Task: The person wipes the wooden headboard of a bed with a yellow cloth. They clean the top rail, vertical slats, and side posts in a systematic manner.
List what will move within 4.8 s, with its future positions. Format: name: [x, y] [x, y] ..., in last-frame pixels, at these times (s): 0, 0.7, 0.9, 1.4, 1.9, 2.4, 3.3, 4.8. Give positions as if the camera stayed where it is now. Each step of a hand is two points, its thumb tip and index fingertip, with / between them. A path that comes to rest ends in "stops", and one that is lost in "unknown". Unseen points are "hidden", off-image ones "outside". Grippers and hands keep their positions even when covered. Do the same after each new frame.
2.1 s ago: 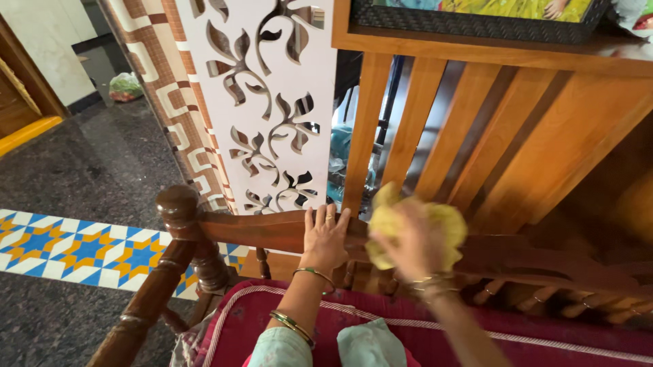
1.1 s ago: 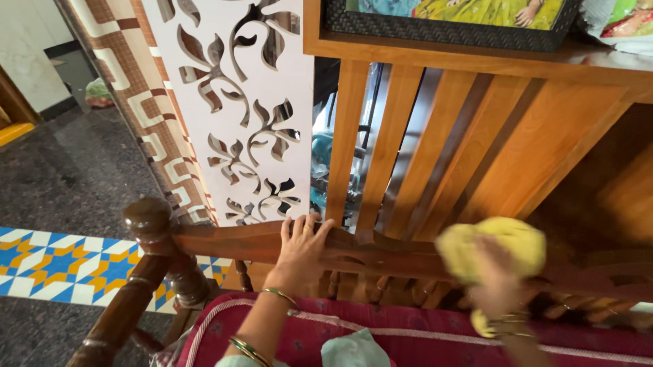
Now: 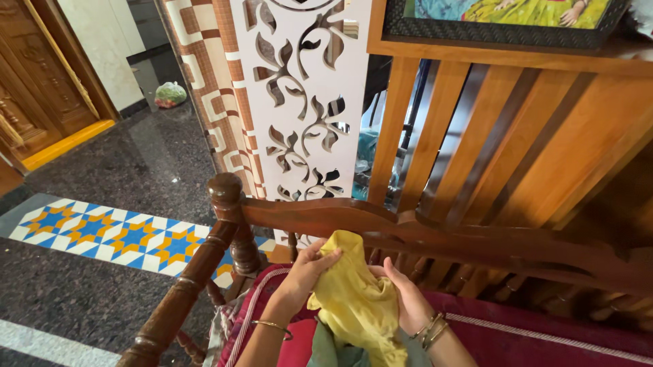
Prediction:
yellow cloth: [355, 296] [372, 292] [369, 292] [353, 292] [345, 290] [361, 291] [311, 257] [315, 241]
left hand: [337, 252]/[343, 247] [344, 269]/[343, 259] [340, 266]/[342, 257] [329, 263]/[331, 251] [325, 272]/[329, 258] [304, 267]/[305, 255] [232, 254]/[222, 216] [221, 265]/[214, 224]
right hand: [382, 268]/[362, 270] [378, 266]/[382, 239] [379, 275]/[377, 239] [348, 261]/[344, 231] [350, 245]/[346, 228] [375, 251]/[374, 249] [281, 234]/[262, 221] [314, 228]/[335, 212]

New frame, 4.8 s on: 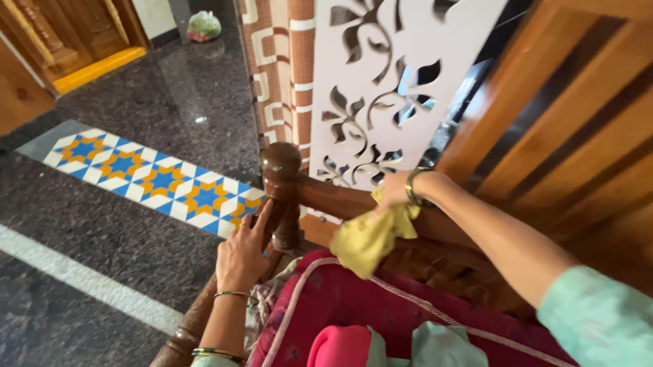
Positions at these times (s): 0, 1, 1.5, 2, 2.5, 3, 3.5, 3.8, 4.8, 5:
yellow cloth: [372, 234] [415, 189] [409, 194] [462, 214] [555, 265] [611, 278] [597, 270] outside [489, 309] [455, 299]
left hand: [268, 247]/[265, 199] [354, 174]/[349, 149] [343, 172]/[334, 134] [341, 174]/[334, 140] [495, 194]/[483, 174] [513, 218]/[493, 217] [508, 219]/[491, 223] [510, 220]/[487, 223] [494, 302]/[497, 305] [425, 266]/[432, 286]
right hand: [377, 221]/[399, 204] [393, 156]/[383, 182] [393, 175]/[388, 195] [430, 195]/[426, 202] [530, 248]/[540, 255] [579, 253]/[595, 263] [576, 248]/[590, 263] [634, 269]/[643, 274] [503, 328]/[502, 304] [501, 303]/[486, 281]

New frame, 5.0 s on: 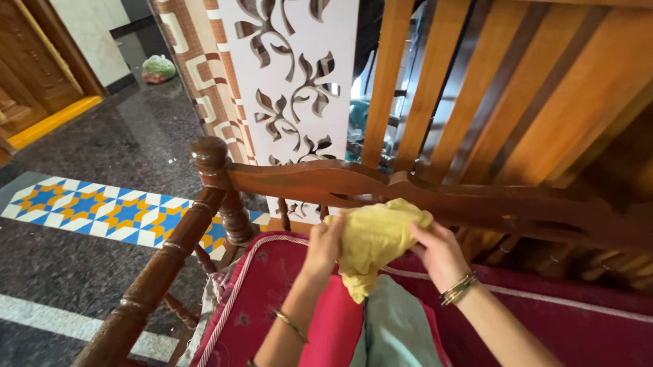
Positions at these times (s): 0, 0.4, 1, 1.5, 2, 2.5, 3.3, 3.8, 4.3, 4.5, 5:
yellow cloth: [374, 240] [358, 257] [301, 255] [303, 262] [297, 264] [346, 242] [325, 277] [385, 255] [358, 260] [359, 263] [372, 260]
left hand: [346, 217]/[358, 235] [266, 225]/[253, 208] [228, 223]/[234, 188] [219, 224]/[225, 188] [223, 222]/[230, 191] [223, 217]/[230, 185] [334, 167]/[315, 135] [375, 155]/[353, 164] [371, 154]/[353, 163] [371, 155]/[353, 164] [381, 157]/[360, 166]
right hand: [406, 231]/[398, 219] [368, 235]/[360, 223] [303, 214]/[305, 207] [308, 227]/[308, 218] [309, 226]/[312, 226] [356, 228]/[356, 227] [337, 241]/[340, 238] [385, 241]/[387, 237] [366, 229]/[372, 223] [365, 237]/[370, 237] [394, 243]/[393, 239]

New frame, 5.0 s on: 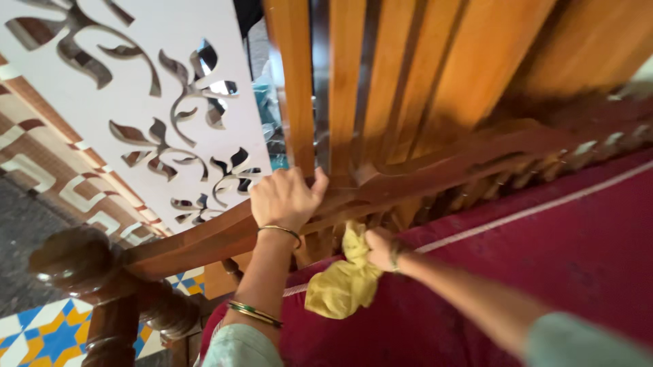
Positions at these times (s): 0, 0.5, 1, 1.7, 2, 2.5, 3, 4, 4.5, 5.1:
yellow cloth: [345, 277] [418, 253] [383, 276] [381, 265] [370, 255] [374, 268] [425, 241] [426, 253] [416, 212] [434, 218]
left hand: [319, 170]/[295, 190] [390, 154]/[367, 161] [369, 173]/[362, 189] [373, 161]/[361, 172] [369, 161]/[359, 173] [374, 163]/[364, 178] [425, 154]/[406, 159] [410, 167]/[382, 182] [382, 161]/[364, 177] [422, 148]/[405, 157]
right hand: [360, 248]/[355, 243] [414, 234]/[412, 230] [364, 236]/[367, 234] [375, 228]/[374, 225] [363, 222]/[362, 224] [358, 230]/[365, 231] [421, 225]/[417, 226] [432, 226]/[427, 228] [413, 199]/[424, 196] [428, 202]/[432, 197]

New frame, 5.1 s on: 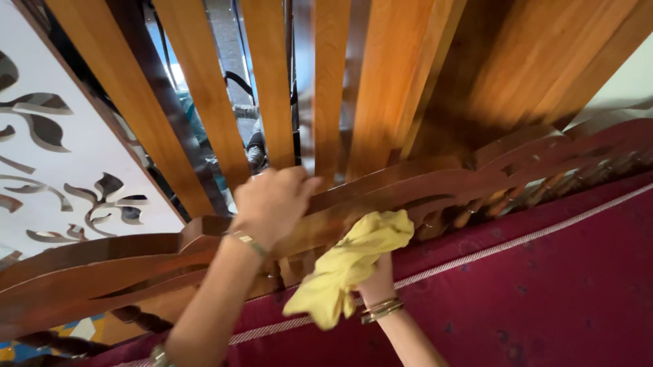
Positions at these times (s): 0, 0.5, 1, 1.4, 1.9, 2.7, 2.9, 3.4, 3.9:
yellow cloth: [349, 263] [353, 257] [352, 269] [405, 250] [410, 248] [421, 245] [423, 259] [467, 210] [447, 214]
left hand: [314, 181]/[301, 190] [355, 164]/[337, 191] [353, 166]/[335, 188] [353, 168]/[334, 191] [355, 163]/[335, 191] [350, 165]/[331, 192] [352, 167]/[332, 195] stops
right hand: [340, 243]/[350, 236] [349, 240]/[353, 229] [363, 236]/[369, 219] [425, 228]/[427, 226] [435, 229]/[439, 230] [397, 246]/[401, 239] [404, 242]/[404, 241] [420, 208]/[433, 199] [441, 189]/[446, 183]

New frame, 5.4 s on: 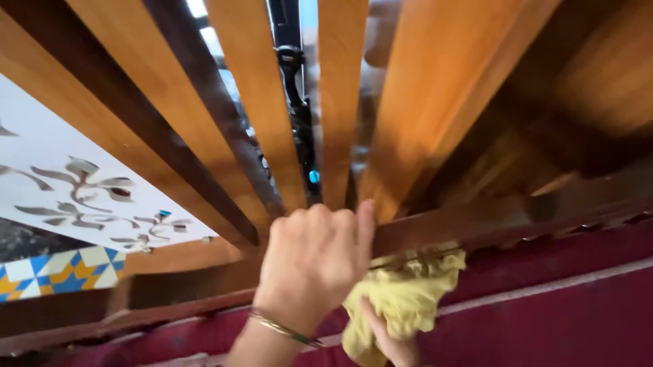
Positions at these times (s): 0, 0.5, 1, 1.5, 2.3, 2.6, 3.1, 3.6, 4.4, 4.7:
yellow cloth: [400, 296] [383, 267] outside outside [593, 175] outside [607, 279] [449, 264] [467, 304] [457, 313]
left hand: [369, 213]/[352, 227] [349, 207]/[332, 227] [369, 248]/[302, 207] [386, 240]/[318, 188] [459, 159]/[429, 180] [461, 160]/[427, 177] [466, 165]/[427, 178] [461, 164]/[433, 179] [463, 145]/[409, 167] [475, 150]/[422, 165]
right hand: [383, 293]/[388, 279] [382, 261]/[389, 254] outside unknown

